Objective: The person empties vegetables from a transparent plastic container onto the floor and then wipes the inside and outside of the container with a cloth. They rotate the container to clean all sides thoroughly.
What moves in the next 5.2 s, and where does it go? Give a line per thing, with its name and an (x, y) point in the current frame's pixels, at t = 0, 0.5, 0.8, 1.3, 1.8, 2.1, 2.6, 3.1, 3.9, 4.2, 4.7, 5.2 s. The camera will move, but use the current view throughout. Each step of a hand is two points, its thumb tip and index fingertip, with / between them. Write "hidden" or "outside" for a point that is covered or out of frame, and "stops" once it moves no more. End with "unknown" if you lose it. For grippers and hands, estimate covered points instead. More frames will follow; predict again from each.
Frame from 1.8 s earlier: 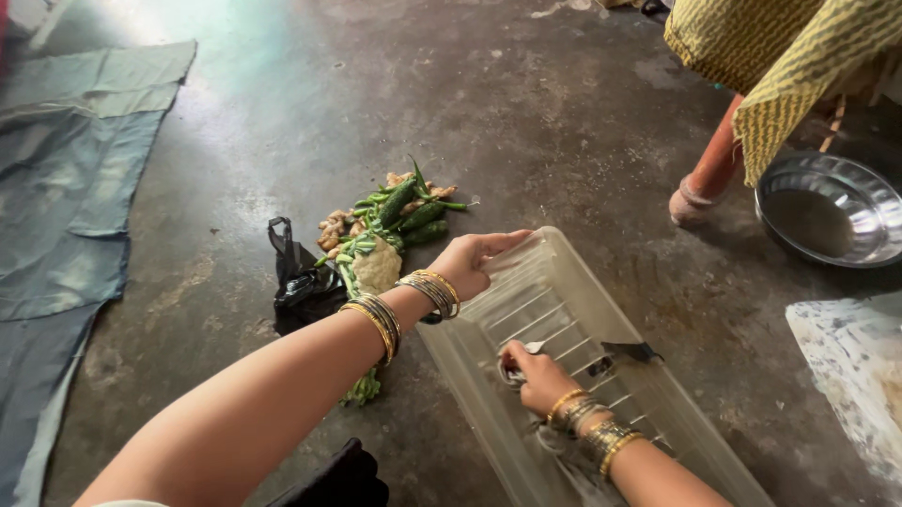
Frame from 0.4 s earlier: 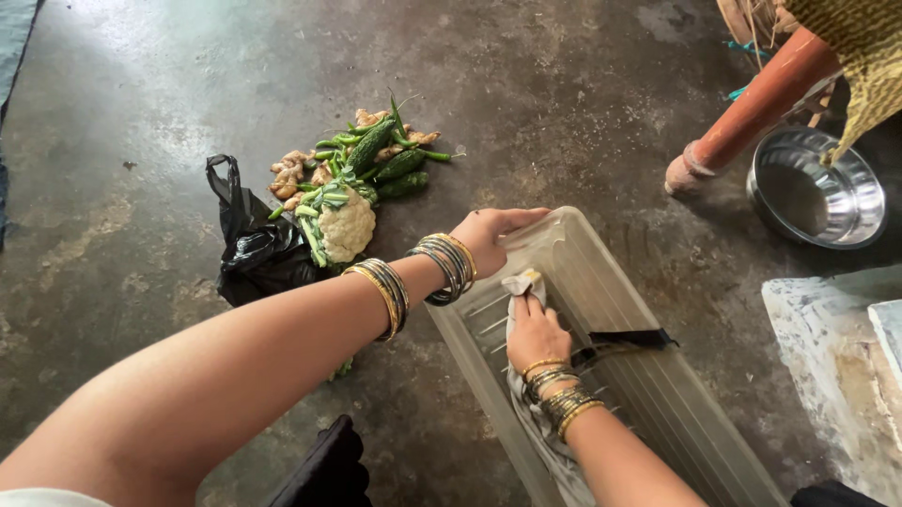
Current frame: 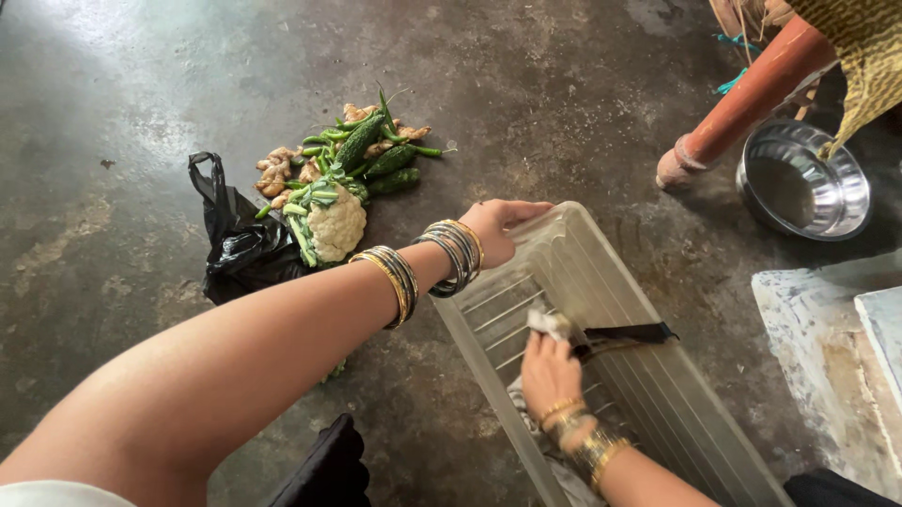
transparent plastic container: (609, 375) (613, 380) (614, 380) (612, 373) (620, 384) (616, 380) (619, 378) (629, 375) (625, 380) (624, 382) (623, 382) (631, 381)
grey cloth with green stripe: (533, 401) (537, 409) (543, 401) (560, 445) (526, 384) (522, 334) (503, 316) (504, 309) (498, 311) (497, 318) (494, 311) (482, 282)
left hand: (505, 243)/(551, 206) (541, 233)/(550, 206) (542, 233)/(551, 204) (541, 234)/(552, 203) (547, 231)/(547, 211) (548, 218)/(541, 213) (522, 173)/(555, 206) (528, 170)/(560, 203) (526, 175)/(555, 207) (522, 176)/(553, 207) (510, 166)/(552, 204) (504, 151)/(557, 204)
right hand: (535, 356)/(541, 336) (544, 378)/(560, 356) (519, 341)/(525, 305) (535, 425)/(514, 382) (503, 348)/(496, 331) (539, 288)/(541, 277) (520, 259)/(528, 251) (526, 245)/(528, 235) (513, 262)/(528, 247) (514, 256)/(504, 251) (553, 225)/(503, 222) (543, 209)/(493, 201)

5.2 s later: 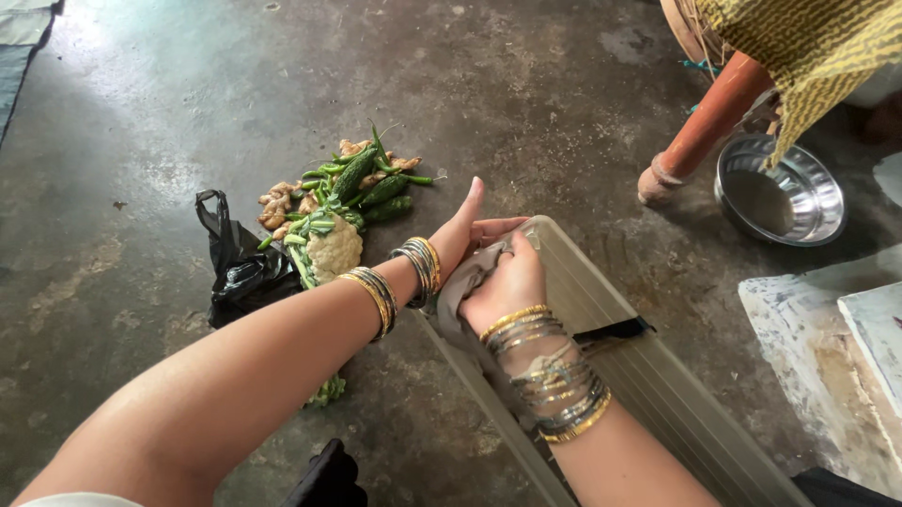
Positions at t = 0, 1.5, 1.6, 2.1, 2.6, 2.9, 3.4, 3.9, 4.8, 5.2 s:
transparent plastic container: (606, 392) (601, 385) (601, 383) (600, 388) (606, 383) (602, 384) (596, 388) (619, 399) (576, 298) (545, 304)
grey cloth with green stripe: (462, 303) (460, 296) (456, 298) (469, 320) (464, 306) (464, 322) (459, 328) (611, 372) outside (781, 228)
left hand: (477, 178)/(531, 226) (487, 190)/(526, 224) (485, 189)/(526, 224) (488, 196)/(524, 228) (496, 195)/(523, 220) (517, 244)/(521, 219) (513, 251)/(520, 216) (487, 387)/(488, 352) (505, 265)/(475, 261) (479, 243)/(456, 262)
right hand: (516, 231)/(470, 225) (506, 249)/(472, 236) (503, 249)/(470, 233) (513, 254)/(482, 246) (518, 249)/(486, 238) (497, 261)/(466, 263) (438, 393)/(456, 335) (621, 355)/(637, 303) (851, 94)/(894, 37) (763, 109)/(796, 69)

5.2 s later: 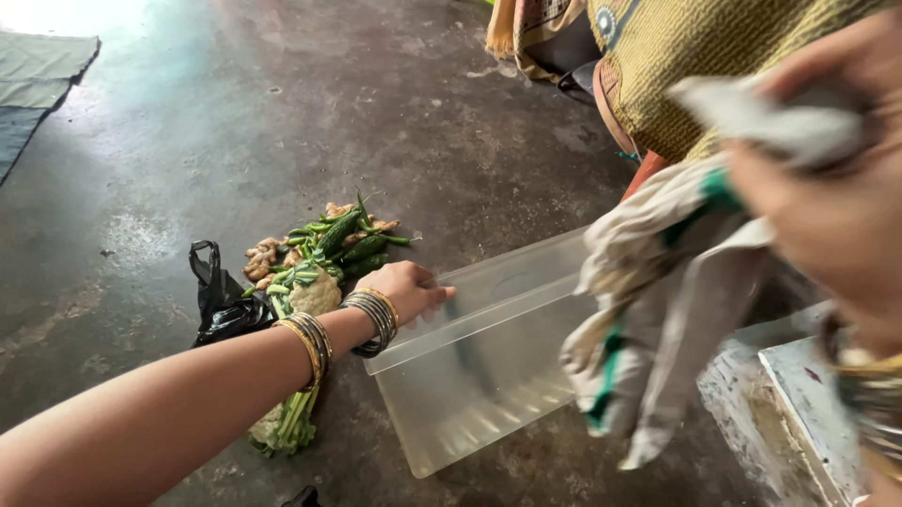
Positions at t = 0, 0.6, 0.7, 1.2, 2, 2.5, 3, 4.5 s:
transparent plastic container: (507, 349) (500, 334) (502, 335) (501, 325) (502, 326) (497, 328) (503, 324) (499, 316)
grey cloth with green stripe: (676, 282) (499, 257) (504, 300) (525, 307) (478, 354) (570, 315) (493, 347) (461, 405)
left hand: (452, 294)/(431, 311) (412, 251)/(417, 317) (407, 255)/(413, 319) (402, 282)/(397, 311) (373, 268)/(385, 305) (401, 293)/(397, 319) (407, 286)/(401, 293) (420, 281)/(402, 294)
right hand: (655, 193)/(672, 167) (456, 288)/(480, 247) (436, 306)/(453, 264) (506, 261)/(520, 223) (398, 338)/(395, 299) (566, 239)/(589, 212) (474, 348)/(490, 316) (400, 455)/(368, 404)

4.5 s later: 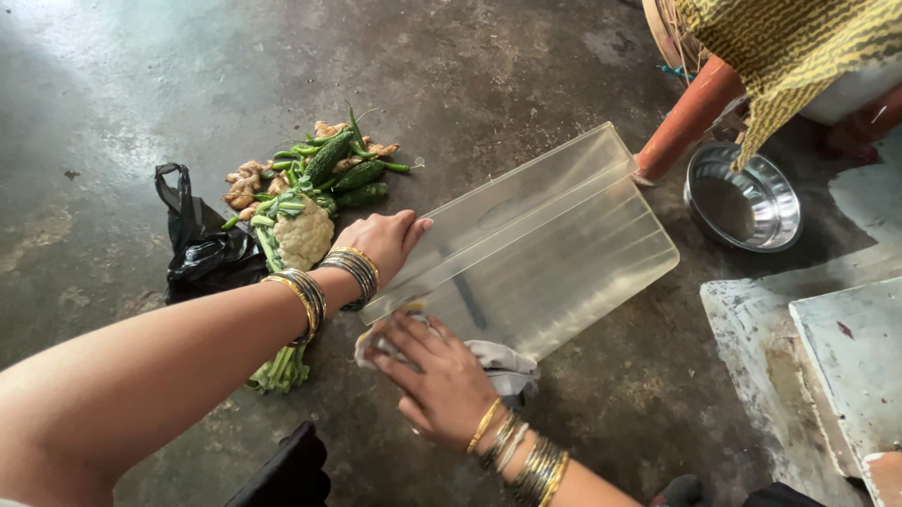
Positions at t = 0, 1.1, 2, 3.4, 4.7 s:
grey cloth with green stripe: (472, 359) (493, 325) (602, 288) (523, 317) (485, 360)
left hand: (428, 222)/(407, 235) (428, 219)/(414, 232) (427, 224)/(411, 239) (427, 221)/(415, 236) (368, 307)/(384, 266)
right hand: (405, 408)/(371, 356) (460, 350)/(443, 295) (614, 211)/(624, 191) (483, 322)/(477, 279) (499, 356)/(485, 337)

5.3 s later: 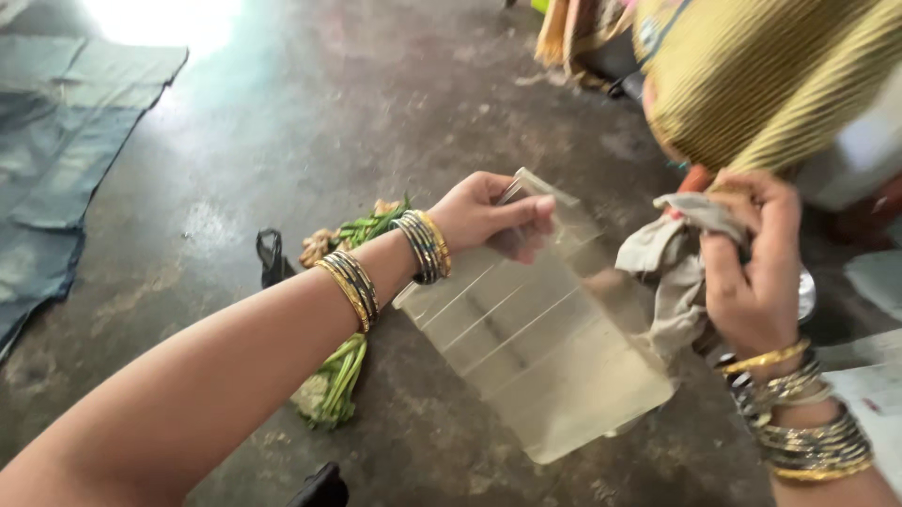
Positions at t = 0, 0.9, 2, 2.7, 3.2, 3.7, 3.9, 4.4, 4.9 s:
transparent plastic container: (536, 321) (535, 259) (555, 257) (553, 251) (551, 249) (538, 246) (545, 247) (541, 256) (544, 255)
grey cloth with green stripe: (676, 268) (630, 214) (633, 246) (625, 243) (671, 245) (635, 252) (628, 268) (627, 290) (635, 283)
left hand: (541, 205)/(538, 229) (500, 96)/(504, 127) (469, 139)/(477, 181) (469, 130)/(483, 184) (467, 133)/(469, 193) (489, 161)/(457, 145) (481, 153)/(455, 139) (482, 154)/(467, 162) (468, 155)/(456, 147)
right hand: (717, 230)/(725, 192) (586, 167)/(572, 105) (533, 190)/(500, 140) (534, 191)/(495, 141) (566, 298)/(505, 249) (617, 159)/(598, 116) (602, 197)/(586, 143) (636, 209)/(616, 166) (644, 288)/(626, 228)

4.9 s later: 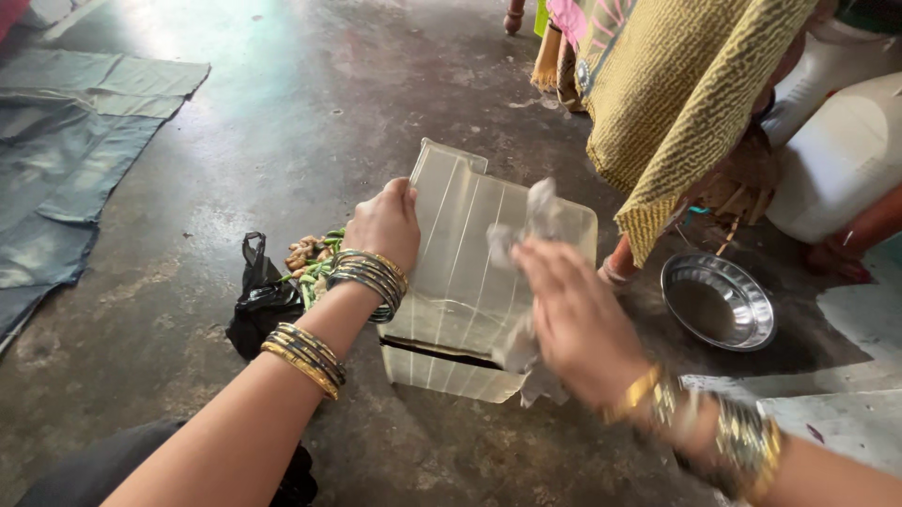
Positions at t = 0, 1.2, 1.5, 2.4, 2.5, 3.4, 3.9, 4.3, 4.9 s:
transparent plastic container: (476, 275) (487, 275) (487, 274) (487, 273) (489, 272) (491, 280) (482, 285) (499, 277) (446, 344)
grey cloth with green stripe: (528, 296) (563, 326) (575, 278) (561, 332) (571, 302) (561, 243) (533, 296) (576, 327) (584, 277)
left hand: (411, 188)/(407, 181) (410, 191)/(407, 172) (412, 190)/(408, 170) (418, 193)/(414, 170) (420, 194)/(416, 169) (415, 184)/(415, 173) (414, 183)/(415, 172) (388, 307)/(410, 278) (449, 256)/(450, 280)
right hand: (536, 301)/(522, 250) (593, 296)/(581, 244) (579, 192)/(562, 180) (587, 218)/(585, 211) (592, 199)/(583, 216) (540, 243)/(540, 198) (557, 349)/(530, 329) (589, 337)/(579, 322) (585, 254)/(579, 236)

